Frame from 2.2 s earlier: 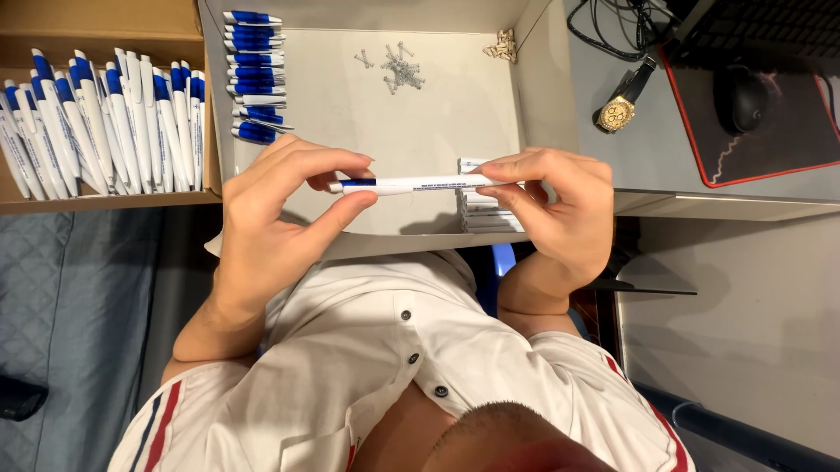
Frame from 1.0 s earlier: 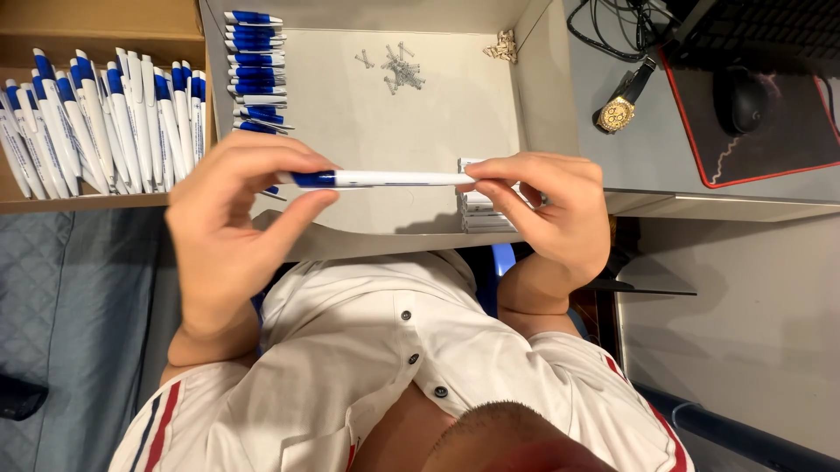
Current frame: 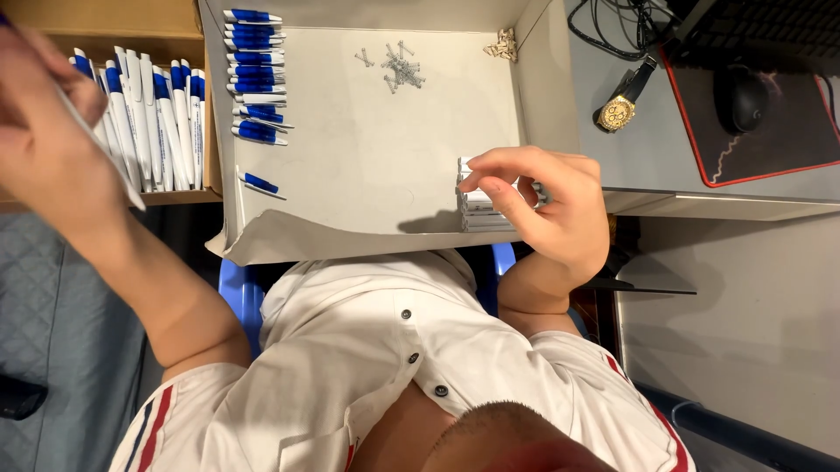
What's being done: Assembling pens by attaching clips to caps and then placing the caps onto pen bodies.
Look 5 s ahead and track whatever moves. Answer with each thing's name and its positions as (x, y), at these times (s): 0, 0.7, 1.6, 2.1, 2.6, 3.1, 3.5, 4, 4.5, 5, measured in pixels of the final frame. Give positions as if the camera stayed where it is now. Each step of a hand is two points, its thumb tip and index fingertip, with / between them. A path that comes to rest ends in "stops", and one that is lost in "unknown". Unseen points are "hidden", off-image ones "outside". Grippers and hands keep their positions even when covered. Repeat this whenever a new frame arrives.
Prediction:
assembled white pen with blue cap: (72, 115) (61, 50) hidden hidden hidden hidden hidden hidden hidden hidden
thin white ink refill: hidden hidden hidden hidden hidden hidden hidden hidden (343, 228) (420, 169)
left hand: (2, 39)/(65, 91) (64, 45)/outside (102, 71)/(83, 48) (86, 63)/(131, 45) (287, 154)/(300, 159) (326, 222)/(319, 210) (310, 228)/(308, 227) (310, 226)/(309, 235) (331, 226)/(324, 227) (419, 152)/(417, 158)
right hand: (486, 172)/(475, 174) (488, 172)/(475, 181) (493, 181)/(466, 194) (480, 195)/(458, 199) (498, 186)/(466, 184) (492, 167)/(486, 172) (486, 177)/(483, 179) (480, 179)/(481, 179) (477, 185)/(482, 179) (481, 179)/(486, 179)

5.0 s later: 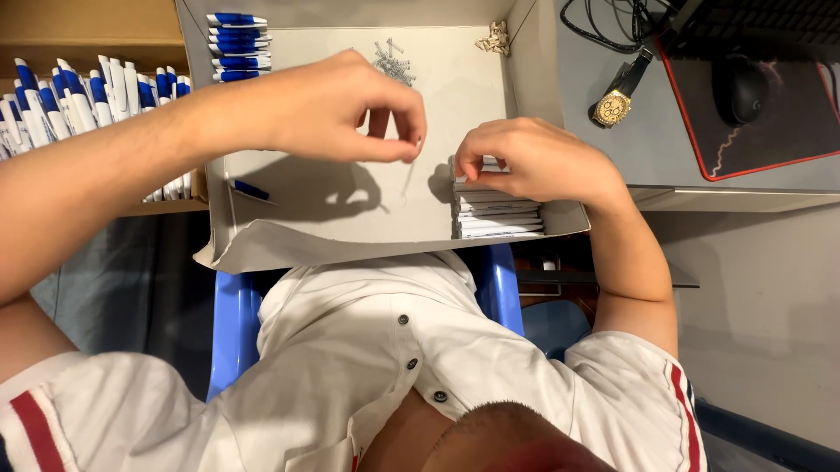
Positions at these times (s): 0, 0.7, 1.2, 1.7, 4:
thin white ink refill: (409, 172) (449, 146) (431, 164) stops
left hand: (408, 155)/(407, 161) (442, 136)/(430, 138) (332, 47)/(327, 43) (321, 62)/(335, 68) (348, 44)/(343, 40)

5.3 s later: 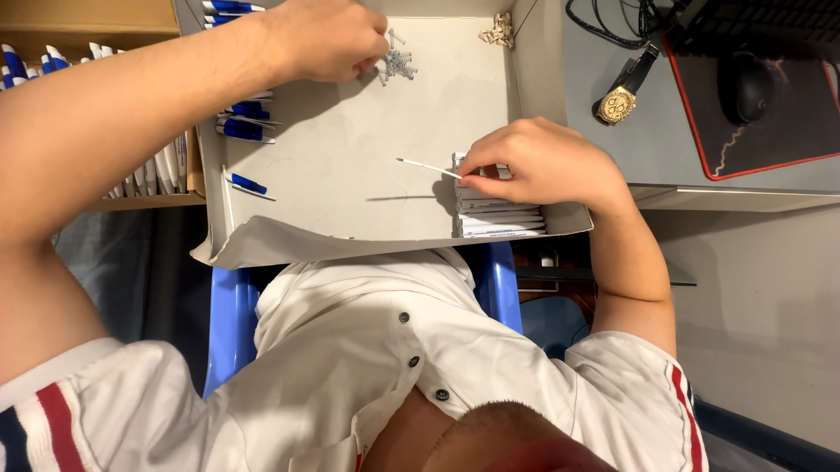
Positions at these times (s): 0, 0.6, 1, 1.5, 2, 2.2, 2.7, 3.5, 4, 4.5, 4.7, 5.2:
thin white ink refill: (430, 168) (430, 169) (428, 168) (429, 167) (429, 175) (429, 175) (429, 175) (427, 179) (435, 184) (437, 188) (414, 182) (356, 165)
small metal spring: hidden hidden (381, 65) (387, 107) (396, 169) (397, 170) (400, 172) hidden hidden hidden hidden hidden
left hand: (351, 60)/(352, 67) (366, 86)/(359, 88) (369, 60)/(366, 58) (368, 68)/(362, 75) (345, 133)/(344, 165) (348, 135)/(356, 169) (332, 139)/(340, 175) (340, 150)/(354, 183) (385, 167)/(385, 192) (447, 205)/(458, 202) (420, 202)/(438, 199) (357, 171)/(355, 162)
right hand: (465, 178)/(472, 187) (466, 178)/(471, 186) (465, 179)/(470, 185) (465, 178)/(472, 186) (462, 184)/(468, 188) (462, 184)/(468, 190) (464, 185)/(467, 188) (464, 187)/(463, 187) (461, 187)/(459, 190) (467, 187)/(454, 190) (467, 178)/(457, 174) (475, 160)/(475, 147)

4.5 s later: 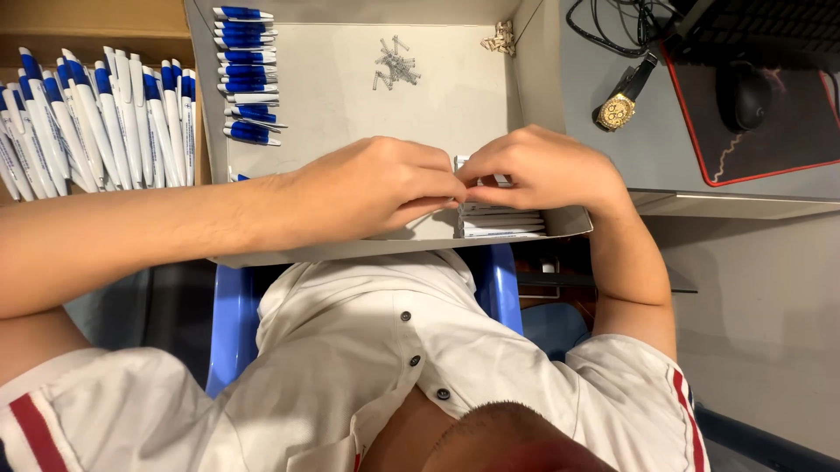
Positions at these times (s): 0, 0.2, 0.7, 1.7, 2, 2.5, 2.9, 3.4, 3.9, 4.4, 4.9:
thin white ink refill: (440, 191) (417, 185) (360, 168) (337, 148) (335, 144) (329, 130) (365, 111) (378, 98) (378, 67) (378, 66) hidden
white pen barrel: hidden hidden (480, 146) (477, 141) (470, 128) (461, 115) (444, 107) (443, 106) (444, 93) (436, 81) (413, 85)
left hand: (449, 207)/(460, 205) (423, 204)/(440, 202) (361, 174)/(359, 165) (341, 155)/(340, 156) (337, 150)/(342, 156) (326, 135)/(338, 138) (368, 116)/(375, 103) (386, 100)/(386, 99) (379, 78)/(374, 67) (382, 78)/(377, 67) (391, 80)/(384, 71)
right hand: (469, 191)/(456, 194) (468, 181)/(459, 178) (477, 165)/(477, 152) (479, 151)/(475, 146) (472, 140)/(470, 126) (467, 119)/(444, 113) (439, 108)/(397, 96) (434, 111)/(403, 102) (433, 100)/(405, 88) (425, 94)/(399, 87) (417, 103)/(419, 105)

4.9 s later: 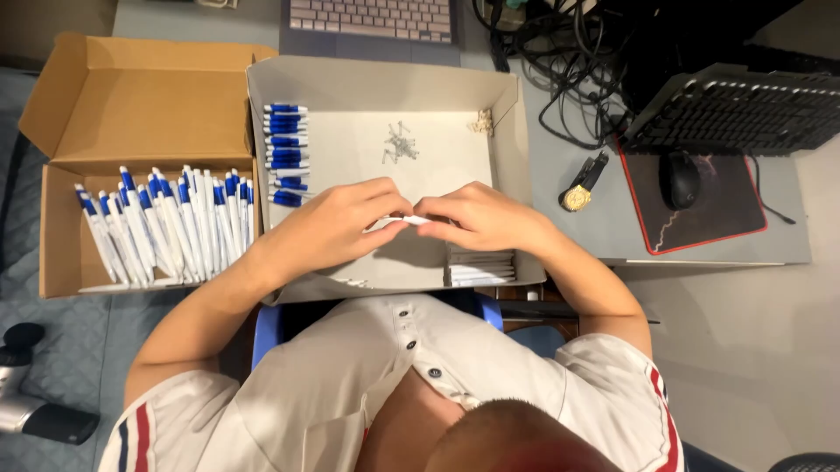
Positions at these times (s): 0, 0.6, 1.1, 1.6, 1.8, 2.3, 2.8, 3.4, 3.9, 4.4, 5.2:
white pen barrel: (417, 220) (408, 232) (404, 237) (401, 238) (399, 241) (399, 244) (398, 245) (394, 237) (393, 236) (398, 233) hidden
left hand: (402, 225)/(397, 220) (391, 226)/(389, 224) (391, 235)/(388, 232) (395, 234)/(392, 234) (397, 232)/(394, 234) (405, 235)/(400, 241) (404, 237)/(403, 241) (406, 244)/(403, 243) (404, 246)/(390, 244) (401, 240)/(397, 239) (314, 207)/(318, 195)
right hand: (420, 229)/(421, 224) (484, 145)/(477, 135) (490, 140)/(480, 135) (494, 141)/(478, 133) (493, 144)/(479, 138) (494, 148)/(480, 147) (461, 149)/(459, 148) (414, 244)/(415, 246) (408, 241)/(409, 244) (407, 238)/(413, 239) (412, 235)/(404, 236)

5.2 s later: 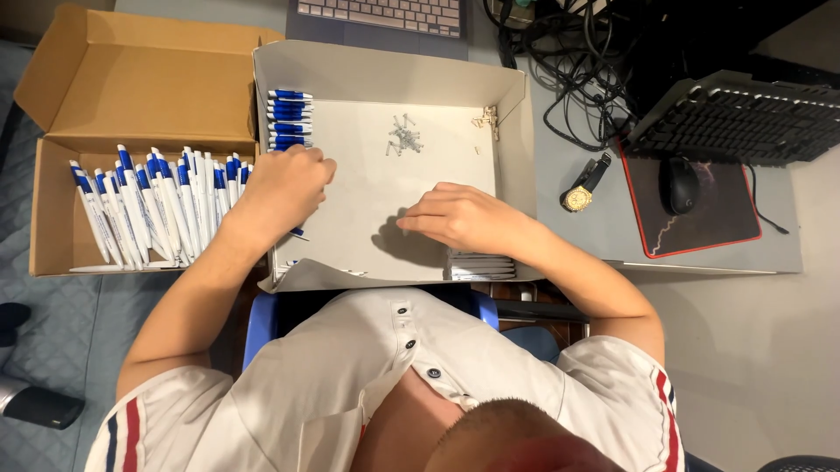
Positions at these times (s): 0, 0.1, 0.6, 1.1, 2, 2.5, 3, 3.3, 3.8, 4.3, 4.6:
white pen barrel: hidden hidden hidden hidden (416, 225) (421, 214) (427, 202) (436, 213) (441, 222) (441, 225) (434, 228)
blue pen cap with white clip: (295, 232) (295, 232) hidden hidden hidden (309, 223) (371, 195) (387, 208) (397, 219) (400, 224) (398, 227)
left hand: (314, 195)/(319, 182) (310, 200)/(314, 190) (303, 202)/(305, 211) (296, 208)/(297, 221) (285, 216)/(285, 225) (288, 205)/(294, 214) (360, 199)/(361, 194) (377, 212)/(384, 204) (383, 219)/(392, 212) (390, 225)/(401, 216) (393, 232)/(402, 223)
right hand: (414, 226)/(405, 227) (412, 225)/(406, 228) (414, 227)/(405, 228) (412, 227)/(402, 231) (405, 228)/(396, 227) (408, 216)/(394, 216) (421, 200)/(400, 199) (419, 212)/(405, 209) (419, 220)/(410, 218) (416, 231)/(404, 209) (422, 232)/(409, 219)

